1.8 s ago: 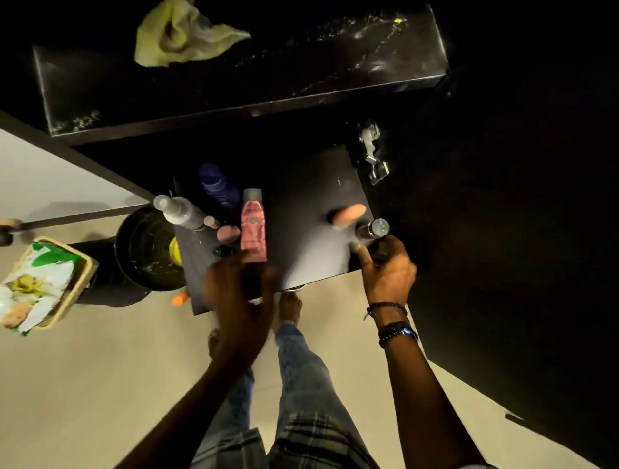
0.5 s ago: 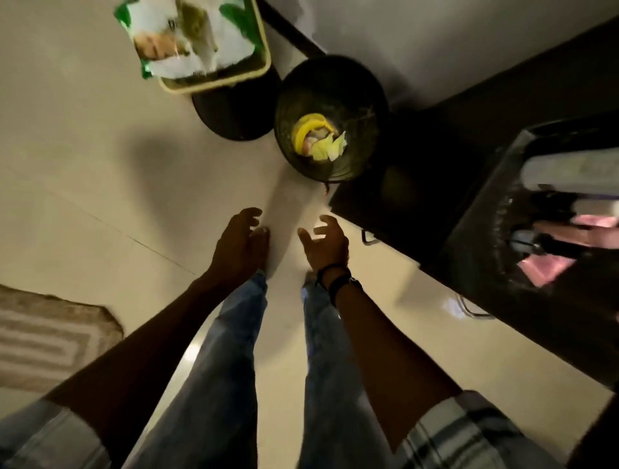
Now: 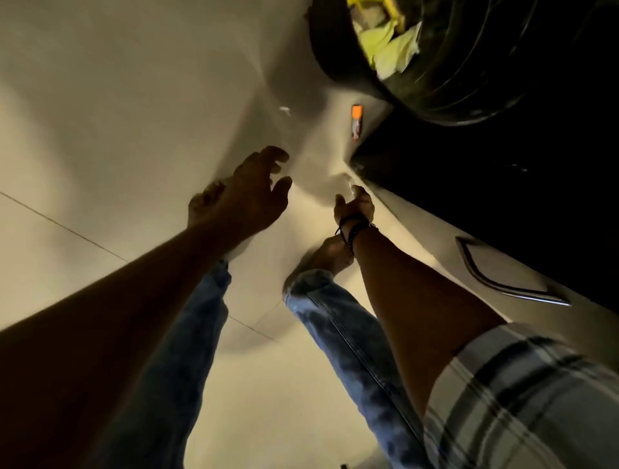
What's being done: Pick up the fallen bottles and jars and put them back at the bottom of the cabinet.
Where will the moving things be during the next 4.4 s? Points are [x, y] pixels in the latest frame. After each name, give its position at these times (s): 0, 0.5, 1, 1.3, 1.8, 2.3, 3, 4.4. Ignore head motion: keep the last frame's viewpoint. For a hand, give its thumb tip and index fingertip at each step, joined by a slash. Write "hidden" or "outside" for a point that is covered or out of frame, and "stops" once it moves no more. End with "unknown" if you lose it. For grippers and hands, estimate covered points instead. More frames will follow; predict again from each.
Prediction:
orange lip balm stick: [357, 121] [357, 121] [357, 116] [311, 140] hidden hidden hidden hidden
clear lip balm cap: [349, 187] [354, 186] [369, 208] [393, 244] hidden hidden hidden hidden
left hand: [289, 182]/[285, 157] [281, 191]/[277, 178] [278, 177]/[276, 168] [256, 182]/[256, 177] unknown
right hand: [338, 194]/[354, 188] [345, 190]/[359, 192] [332, 145]/[340, 143] [308, 156]/[313, 157] unknown

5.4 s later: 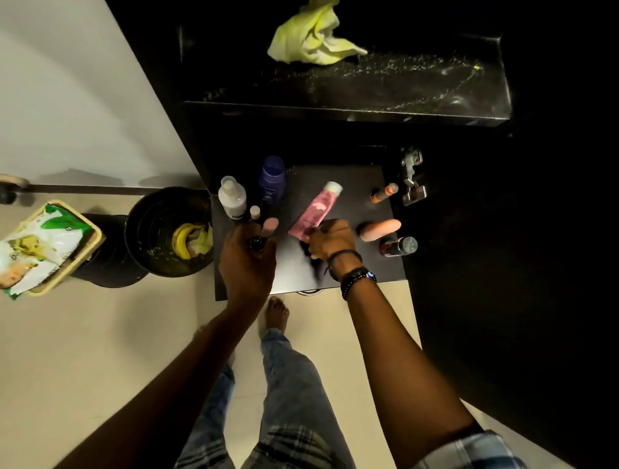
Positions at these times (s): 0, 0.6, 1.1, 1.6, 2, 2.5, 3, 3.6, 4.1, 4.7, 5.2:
pink squeeze tube: [315, 212] [348, 165] stops
small pink-capped bottle: [270, 226] [270, 226] [278, 232] [376, 258] [375, 251] stops
small black bottle: [256, 244] [254, 244] [261, 244] [346, 243] [355, 240] stops
blue bottle: [273, 179] [273, 179] [273, 179] [273, 179] [273, 179] [273, 179] [275, 179] [386, 188] [399, 191] [390, 199] [390, 199]
white spray bottle: [232, 197] [232, 197] [232, 197] [232, 197] [232, 197] [232, 197] [241, 195] [351, 184] [359, 187] [368, 189] [368, 189]
white-capped nail polish bottle: [255, 214] [255, 214] [255, 214] [255, 214] [255, 214] [255, 214] [255, 214] [255, 214] [255, 214] [303, 216] [340, 217]
left hand: [275, 237]/[265, 232] [268, 241]/[260, 230] [268, 245]/[267, 232] [350, 242]/[347, 233] [360, 241]/[359, 229] [292, 238]/[285, 218] [241, 193]/[240, 159] [354, 186]/[364, 160] [384, 185]/[394, 164] [268, 219]/[275, 206] [348, 217]/[343, 212]
right hand: [306, 232]/[309, 239] [309, 223]/[304, 202] [276, 237]/[274, 222] [369, 257]/[368, 260] [368, 254]/[370, 257] [311, 242]/[322, 237] [269, 177]/[271, 146] [384, 180]/[403, 163] [390, 194]/[405, 178] [366, 218]/[391, 187] [384, 230]/[396, 201]

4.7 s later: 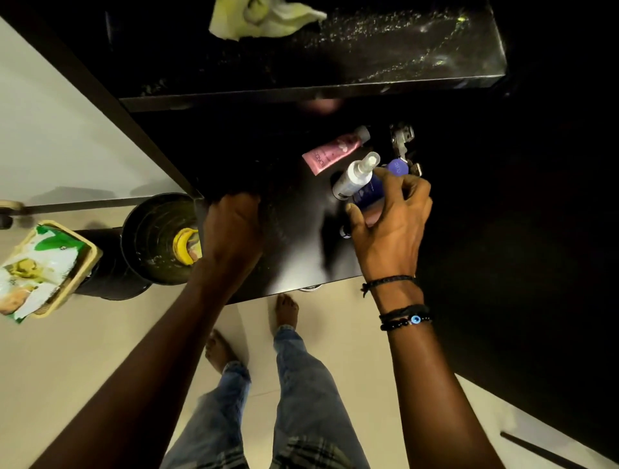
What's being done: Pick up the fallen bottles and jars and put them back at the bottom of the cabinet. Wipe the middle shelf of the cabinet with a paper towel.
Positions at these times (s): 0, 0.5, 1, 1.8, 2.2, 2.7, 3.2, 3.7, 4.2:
white-capped nail polish bottle: [290, 211] [331, 209] [341, 212] [337, 213] stops
yellow paper towel: [261, 18] [261, 18] [261, 18] outside [272, 229] [275, 245] [223, 207] [235, 170] [262, 179]
left hand: [251, 219]/[257, 205] [337, 208]/[331, 203] [352, 211]/[348, 208] [248, 232]/[243, 198] [225, 279]/[209, 238] [242, 294]/[194, 228] [241, 291]/[197, 229] [206, 267]/[190, 237] [192, 241]/[210, 240]
right hand: [354, 208]/[377, 171] [376, 218]/[385, 186] [382, 223]/[387, 187] [238, 15]/[252, 0] [268, 247]/[273, 251] [254, 272]/[266, 246] [214, 245]/[213, 223] [220, 199]/[230, 170] [238, 207]/[259, 181]

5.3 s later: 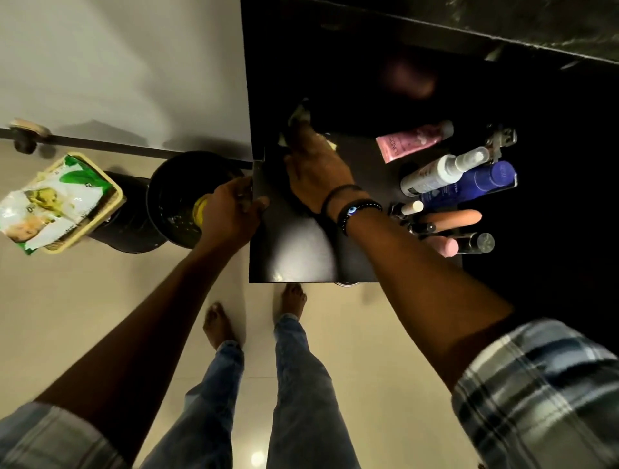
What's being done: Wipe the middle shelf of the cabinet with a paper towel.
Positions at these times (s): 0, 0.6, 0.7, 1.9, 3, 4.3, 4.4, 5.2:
yellow paper towel: [305, 130] [313, 137] [281, 163] outside hidden outside outside outside
left hand: [265, 197]/[256, 179] [250, 198]/[261, 201] [248, 194]/[261, 209] outside unknown
right hand: [300, 156]/[299, 129] [296, 167]/[300, 137] [269, 193]/[270, 168] outside outside [507, 26]/[497, 19] [451, 43]/[440, 37] [498, 17]/outside

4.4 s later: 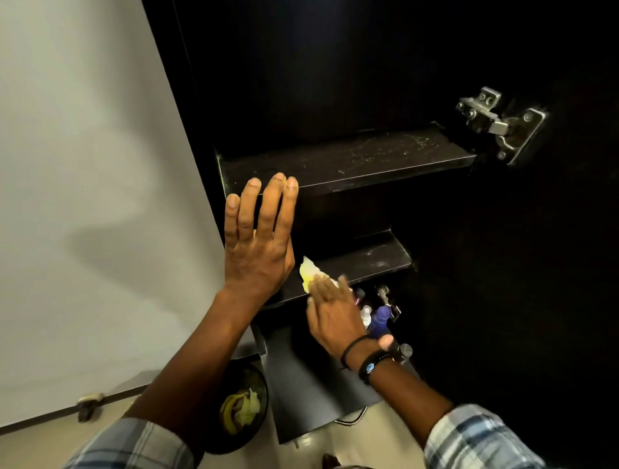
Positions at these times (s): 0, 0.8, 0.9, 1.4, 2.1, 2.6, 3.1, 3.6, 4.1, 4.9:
yellow paper towel: [312, 275] [316, 270] [327, 251] [384, 234] [318, 257] [331, 231] [392, 132] [379, 136] [286, 160] [343, 136]
left hand: [276, 220]/[286, 179] [268, 225]/[287, 180] [269, 225]/[287, 181] [275, 222]/[286, 180] [277, 220]/[285, 179] [276, 226]/[284, 178] [282, 231]/[292, 177] [284, 224]/[289, 179] [250, 124]/[246, 100] [319, 99]/[334, 80]
right hand: [314, 302]/[316, 292] [322, 293]/[313, 277] [328, 272]/[325, 256] [377, 258]/[384, 239] [326, 290]/[314, 271] [343, 223]/[332, 214] [411, 130]/[407, 136] [399, 154]/[392, 155] [242, 208]/[250, 212] [354, 156]/[341, 144]

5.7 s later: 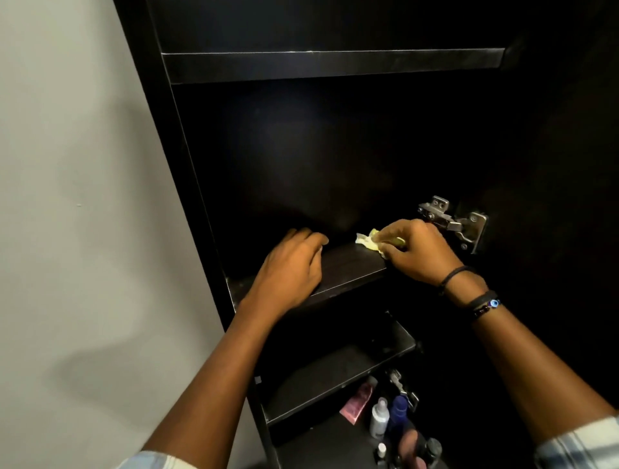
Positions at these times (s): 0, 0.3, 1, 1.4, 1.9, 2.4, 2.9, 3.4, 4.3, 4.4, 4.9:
yellow paper towel: [373, 241] [375, 227] [307, 269] [255, 302] outside [226, 68] [387, 33] [212, 43] [450, 23] [437, 26] [414, 19]
left hand: [319, 246]/[327, 238] [317, 248]/[325, 239] [300, 241]/[310, 209] [269, 224]/[297, 178] [325, 17]/[325, 24] [199, 56]/outside [210, 97]/[238, 36] outside [321, 19]/[347, 7] [318, 26]/[343, 11] [311, 29]/[339, 19]
right hand: [383, 244]/[375, 238] [377, 226]/[381, 224] [325, 265]/[308, 257] [282, 300]/[247, 298] [491, 31]/outside [226, 50]/[229, 83] [387, 12]/[381, 44] [226, 41]/[255, 72] [464, 25]/[449, 58] [443, 26]/[438, 57] [410, 27]/[419, 57]

